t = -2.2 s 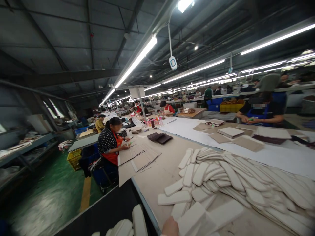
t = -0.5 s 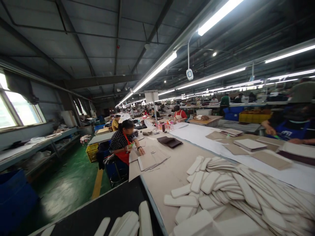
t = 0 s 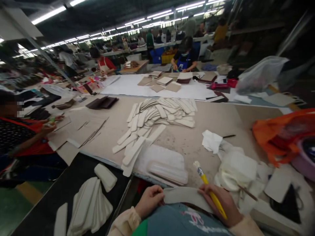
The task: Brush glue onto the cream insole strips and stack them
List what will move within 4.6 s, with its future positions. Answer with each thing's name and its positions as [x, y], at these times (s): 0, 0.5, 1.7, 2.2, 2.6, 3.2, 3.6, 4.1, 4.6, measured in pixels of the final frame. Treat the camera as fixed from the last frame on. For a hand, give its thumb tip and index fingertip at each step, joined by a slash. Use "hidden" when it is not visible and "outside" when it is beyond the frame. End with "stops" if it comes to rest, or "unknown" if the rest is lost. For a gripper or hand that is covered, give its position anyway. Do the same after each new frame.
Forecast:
yellow-handled glue brush: [209, 189] [192, 175] [186, 168] [186, 168] [187, 168] [189, 167] [192, 169] stops
cream insole strip: [186, 197] [169, 176] [165, 169] stops
left hand: [165, 192]/[163, 195] [149, 169]/[148, 173] [149, 163]/[149, 165] [150, 164]/[149, 160] [150, 164]/[151, 159] stops
right hand: [202, 192]/[206, 194] [187, 179]/[189, 178] [181, 169]/[184, 171] [182, 170]/[184, 171] [181, 170]/[183, 170] [183, 169]/[186, 168] [185, 172]/[188, 169] stops

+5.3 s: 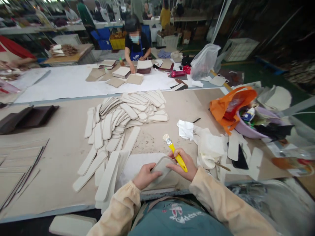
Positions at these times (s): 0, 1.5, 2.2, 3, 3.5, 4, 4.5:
yellow-handled glue brush: [176, 153] [212, 140] [223, 143] [214, 144] [184, 135] [175, 122] [182, 142]
beige rounded backing piece: [160, 170] [186, 169] [192, 172] [187, 172] [163, 150] [161, 127] [158, 127]
cream insole strip: [160, 170] [185, 167] [191, 172] [185, 171] [163, 150] [161, 127] [158, 127]
left hand: [162, 172]/[162, 172] [190, 191]/[191, 181] [204, 202]/[201, 189] [192, 187]/[190, 185] [157, 153]/[155, 155] [148, 125]/[147, 123] [135, 161]/[135, 157]
right hand: [169, 166]/[175, 159] [203, 144]/[209, 141] [215, 147]/[219, 143] [208, 147]/[212, 144] [179, 137]/[182, 135] [171, 124]/[173, 123] [177, 145]/[178, 143]

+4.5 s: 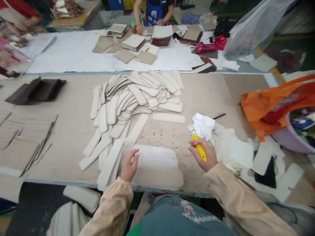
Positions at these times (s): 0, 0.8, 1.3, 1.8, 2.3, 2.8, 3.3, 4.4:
yellow-handled glue brush: [198, 146] [176, 191] [148, 182] [157, 181] [187, 184] [157, 186] [150, 186] [196, 193]
left hand: [138, 155]/[139, 150] [139, 188]/[140, 167] [139, 186]/[139, 167] [140, 184]/[140, 167] stops
right hand: [191, 147]/[193, 145] [176, 191]/[172, 189] [147, 183]/[147, 181] [156, 183]/[155, 182] [185, 184]/[183, 182] [158, 189]/[156, 186] [149, 189]/[147, 187] [194, 195]/[191, 191]

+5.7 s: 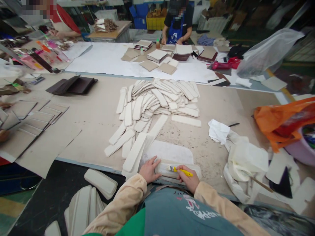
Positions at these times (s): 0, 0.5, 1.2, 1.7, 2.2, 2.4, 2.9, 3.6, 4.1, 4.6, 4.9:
yellow-handled glue brush: [179, 170] [205, 171] [210, 172] [217, 170] [226, 169] [225, 181] [208, 171] [202, 168] [201, 167] [202, 167] [203, 169]
cream insole strip: [135, 151] [138, 147] [136, 146] [133, 152] [192, 181] [194, 191] [181, 173] [177, 170] stops
left hand: [160, 177]/[161, 161] [139, 154]/[136, 147] [137, 152]/[135, 149] [130, 146]/[130, 145] [180, 175]/[180, 178] [184, 185]/[182, 187] [163, 170]/[160, 167] [158, 164]/[157, 160] [160, 170]/[160, 160] stops
right hand: [179, 170]/[177, 171] [203, 170]/[201, 168] [208, 171]/[205, 168] [215, 174]/[211, 168] [219, 179]/[222, 174] [219, 186]/[224, 186] [204, 174]/[205, 174] [197, 170]/[199, 169] [198, 169]/[199, 169] [197, 169]/[199, 169] [200, 174]/[199, 173]

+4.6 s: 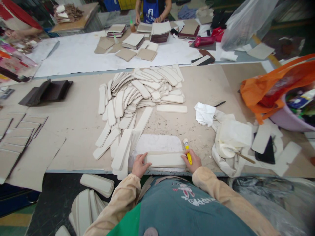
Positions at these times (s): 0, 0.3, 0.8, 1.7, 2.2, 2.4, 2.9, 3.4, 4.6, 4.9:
yellow-handled glue brush: [188, 152] [188, 154] [187, 158] [191, 147] [211, 130] [218, 128] [229, 117] [232, 116] [253, 122] [244, 122]
beige rounded backing piece: [166, 159] [167, 160] [164, 160] [170, 159] [182, 157] [186, 156] [195, 150] [199, 146] [221, 155] [214, 157]
cream insole strip: [166, 159] [167, 160] [164, 160] [170, 159] [182, 156] [186, 156] [195, 150] [199, 145] [221, 156] [215, 157]
left hand: [149, 163]/[147, 153] [150, 162]/[148, 153] [150, 162]/[149, 153] [162, 162]/[161, 147] [183, 152]/[182, 148] [187, 151]/[186, 147] [182, 148]/[194, 157] [191, 166]/[192, 163] [213, 176]/[208, 171] [210, 173]/[204, 165]
right hand: [184, 156]/[185, 155] [185, 159]/[185, 159] [186, 163]/[184, 162] [184, 157]/[190, 152] [200, 140]/[208, 134] [204, 136]/[213, 131] [216, 123]/[223, 118] [222, 121]/[227, 116] [245, 126]/[246, 122] [236, 127]/[239, 124]

